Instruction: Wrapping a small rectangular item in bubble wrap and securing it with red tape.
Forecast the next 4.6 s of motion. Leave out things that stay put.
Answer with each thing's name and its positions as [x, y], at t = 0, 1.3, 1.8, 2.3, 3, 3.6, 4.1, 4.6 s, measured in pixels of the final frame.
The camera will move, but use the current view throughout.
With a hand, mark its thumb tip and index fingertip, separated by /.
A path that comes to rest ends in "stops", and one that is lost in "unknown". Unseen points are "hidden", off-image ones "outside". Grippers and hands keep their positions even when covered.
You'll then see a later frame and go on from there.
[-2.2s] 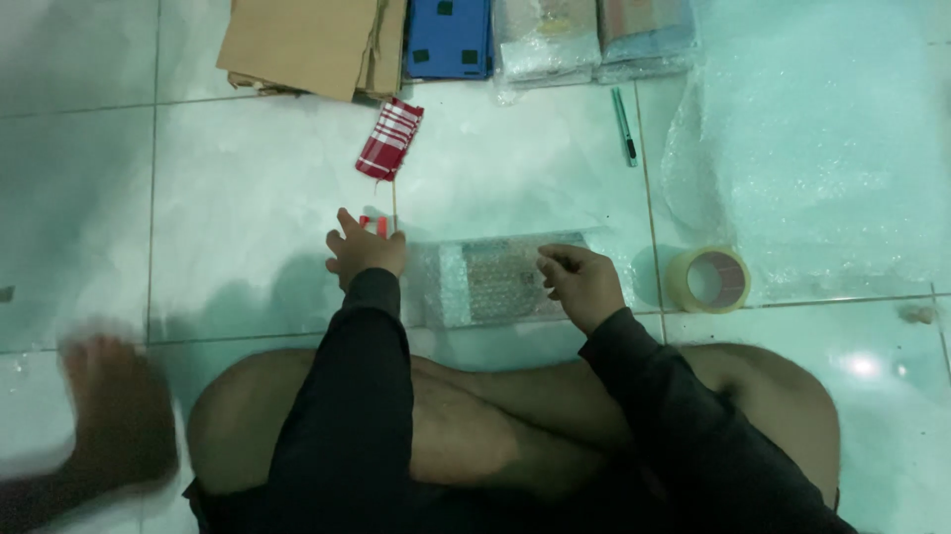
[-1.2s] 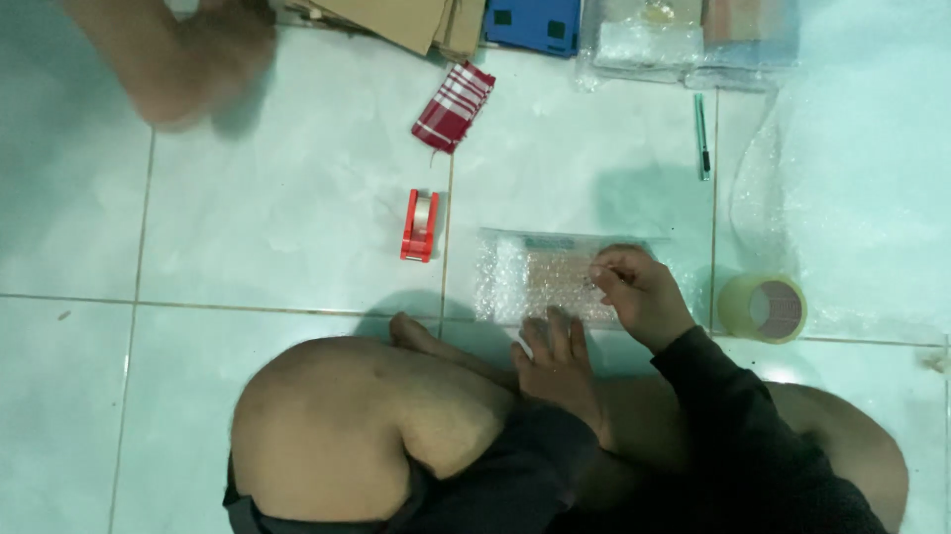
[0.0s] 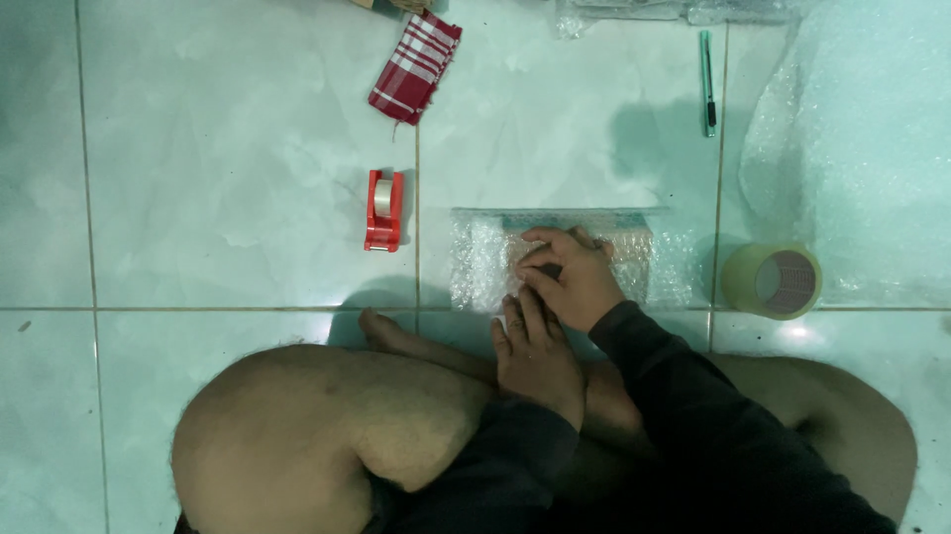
bubble-wrapped rectangular package: [576, 260] [576, 260] [576, 260] [576, 256] [671, 349] [684, 289] [692, 321] [696, 289]
left hand: [556, 309]/[537, 282] [551, 313]/[520, 286] [550, 336]/[535, 281] [553, 338]/[543, 285] [659, 320]/[640, 276] [635, 255]/[617, 264] [638, 271]/[640, 279] [630, 255]/[632, 274]
right hand: [527, 269]/[522, 231] [508, 259]/[522, 204] [648, 234]/[682, 225] [634, 255]/[651, 249] [723, 318]/[713, 234] [701, 295]/[717, 180] [688, 268]/[687, 257] [697, 258]/[691, 237]

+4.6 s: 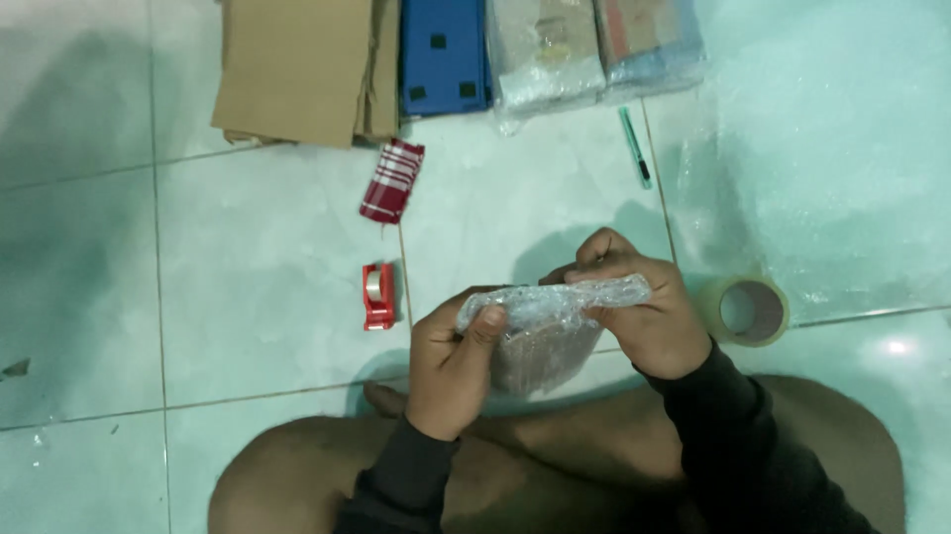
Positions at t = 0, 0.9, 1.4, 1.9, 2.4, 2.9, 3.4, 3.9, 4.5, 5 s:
bubble-wrapped rectangular package: [545, 326] [541, 347] [544, 353] [541, 353] [537, 375] [532, 365] [547, 346] [568, 295] [575, 270] [575, 270]
red tape dispenser: [377, 295] [377, 295] [377, 295] [377, 295] [377, 295] [377, 295] [377, 295] [372, 280] [486, 280] [501, 259]
left hand: [502, 305]/[516, 320] [500, 338]/[509, 304] [506, 319]/[515, 310] [510, 318]/[515, 316] [487, 340]/[500, 355] [464, 375]/[475, 397] [477, 301]/[453, 236] [388, 297]/[359, 282] [507, 278]/[457, 229] [477, 254]/[483, 216]
right hand: [576, 298]/[566, 282] [589, 328]/[572, 276] [576, 298]/[559, 302] [580, 308]/[566, 298] [603, 362]/[578, 340] [630, 356]/[581, 357] [601, 275]/[586, 260] [600, 233]/[622, 186] [495, 333]/[509, 294] [521, 282]/[514, 291]

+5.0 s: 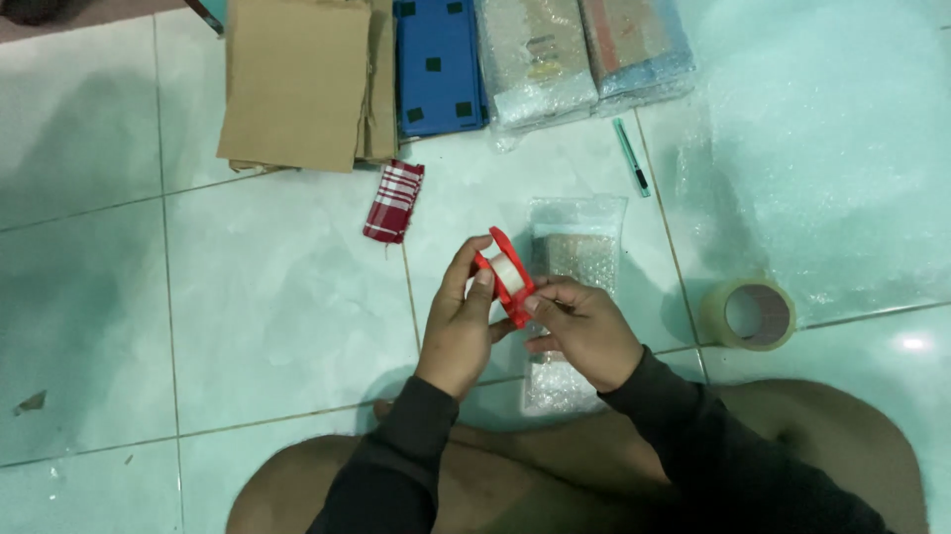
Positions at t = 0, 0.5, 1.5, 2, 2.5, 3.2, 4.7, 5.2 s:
bubble-wrapped rectangular package: [575, 282] [575, 282] [575, 282] [575, 282] [575, 282] [582, 284] [592, 358] [564, 370]
red tape dispenser: [505, 277] [490, 269] [483, 265] [453, 251] [419, 293] stops
left hand: [482, 272]/[487, 235] [458, 259]/[459, 222] [513, 286]/[443, 217] [487, 270]/[411, 218] [426, 300]/[391, 270] [573, 297]/[519, 261] [528, 317]/[545, 293] [504, 333]/[496, 345]
right hand: [527, 298]/[521, 307] [527, 318]/[525, 337] [521, 314]/[523, 329] [534, 295]/[533, 301] [631, 252]/[625, 234] [608, 232]/[644, 197] [623, 308]/[710, 165] [670, 359]/[762, 243]

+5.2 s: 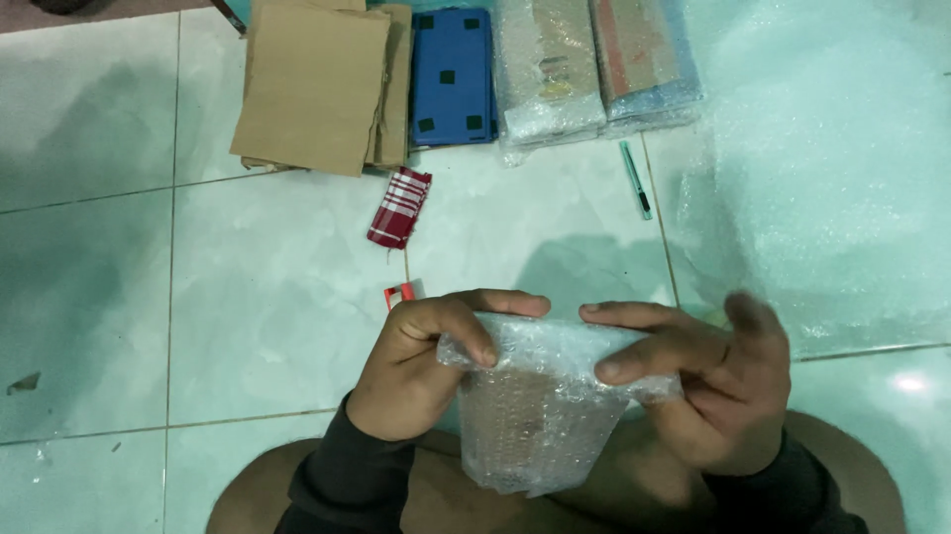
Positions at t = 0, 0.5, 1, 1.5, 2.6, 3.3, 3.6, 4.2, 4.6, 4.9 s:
bubble-wrapped rectangular package: [547, 393] [539, 372] [585, 379] [574, 388] [579, 428] [561, 428] [539, 420] [532, 414] [533, 400] [532, 393]
left hand: [491, 353]/[482, 365] [454, 401]/[495, 405] [482, 429]/[535, 442] [518, 425]/[565, 369] [567, 417]/[607, 336] [538, 397]/[581, 361] [527, 383]/[566, 340] [516, 378]/[553, 325] [514, 367]/[544, 314] [513, 366]/[542, 313]
right hand: [652, 387]/[740, 282] [634, 340]/[746, 213] [636, 366]/[622, 323] [633, 389]/[623, 337] [605, 397]/[630, 213] [611, 349]/[629, 221] [623, 380]/[611, 373] [571, 392]/[576, 317] [560, 368]/[581, 313] [550, 367]/[577, 315]

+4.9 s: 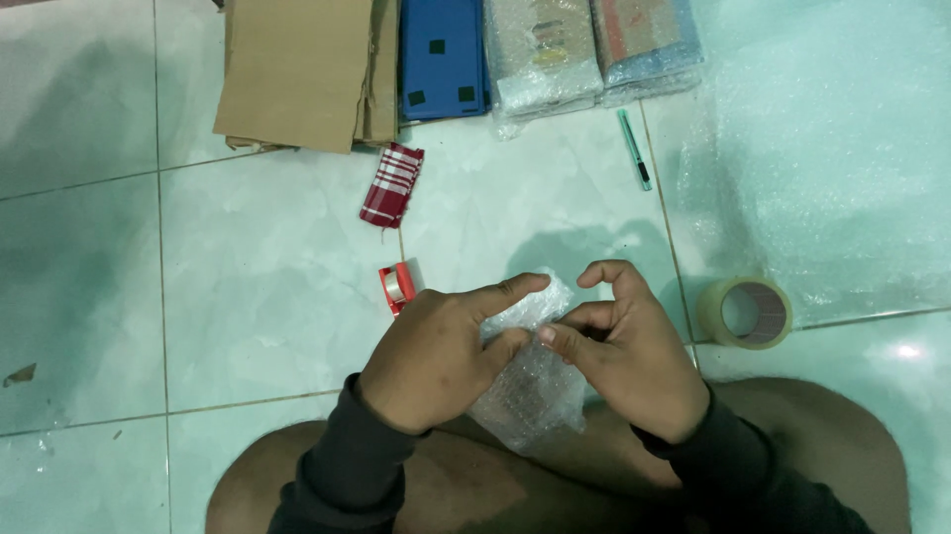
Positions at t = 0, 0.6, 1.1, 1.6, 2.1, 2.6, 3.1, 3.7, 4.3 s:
bubble-wrapped rectangular package: [532, 366] [523, 369] [519, 363] [532, 357] [540, 346] [569, 290] [580, 256] stops
red tape dispenser: [397, 288] [397, 288] [397, 288] [397, 288] [397, 288] [397, 288] [423, 298] [506, 237] [519, 247]
left hand: [512, 340]/[540, 284] [511, 345]/[545, 299] [507, 351]/[539, 307] [520, 341]/[558, 293] [528, 328]/[555, 276] [402, 257]/[357, 218] [424, 273]/[403, 260] [486, 237]/[492, 198] [496, 241]/[506, 205]
right hand: [550, 339]/[577, 286] [542, 344]/[566, 283] [535, 349]/[548, 292] [537, 317]/[552, 312] [533, 310]/[540, 286] [586, 269]/[584, 261] [535, 288]/[552, 257] [525, 313]/[520, 278] [543, 296]/[525, 299]

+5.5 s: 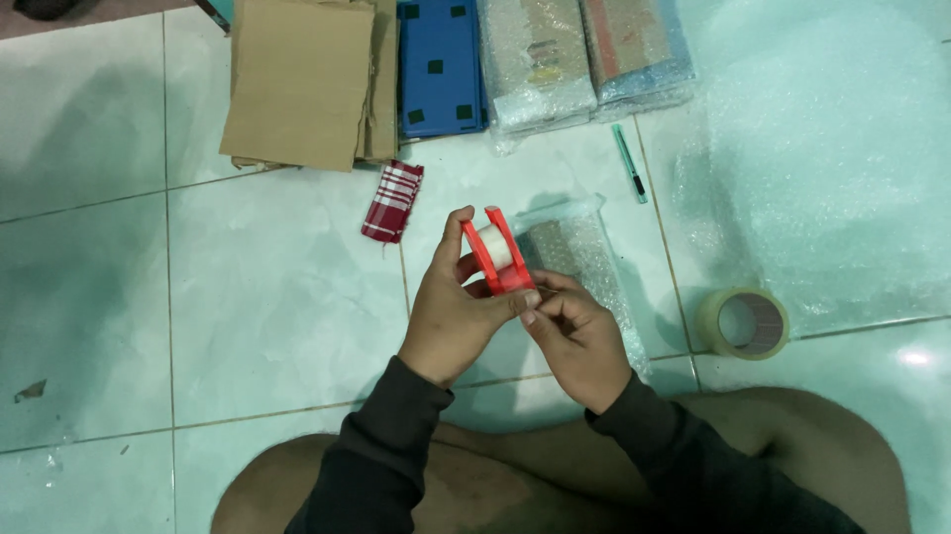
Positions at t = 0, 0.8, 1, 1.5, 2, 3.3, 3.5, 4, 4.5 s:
bubble-wrapped rectangular package: [580, 276] [579, 294] [580, 292] [570, 281] [551, 293] [558, 292] [565, 292] [569, 284] [572, 282]
red tape dispenser: [499, 255] [462, 270] [461, 286] [438, 288] stops
left hand: [533, 296]/[461, 210] [457, 235]/[437, 220] [462, 259]/[437, 244] [456, 249]/[401, 243] [454, 276]/[473, 228] [515, 312]/[543, 266] [525, 317]/[551, 259] [533, 321]/[560, 260] [535, 325]/[565, 266]
right hand: [524, 314]/[533, 328] [582, 274]/[648, 224] [588, 272]/[647, 225] [589, 270]/[635, 203] [593, 299]/[612, 190] [600, 319]/[588, 306] [587, 331]/[590, 251] [573, 324]/[599, 260] [564, 310]/[597, 257]

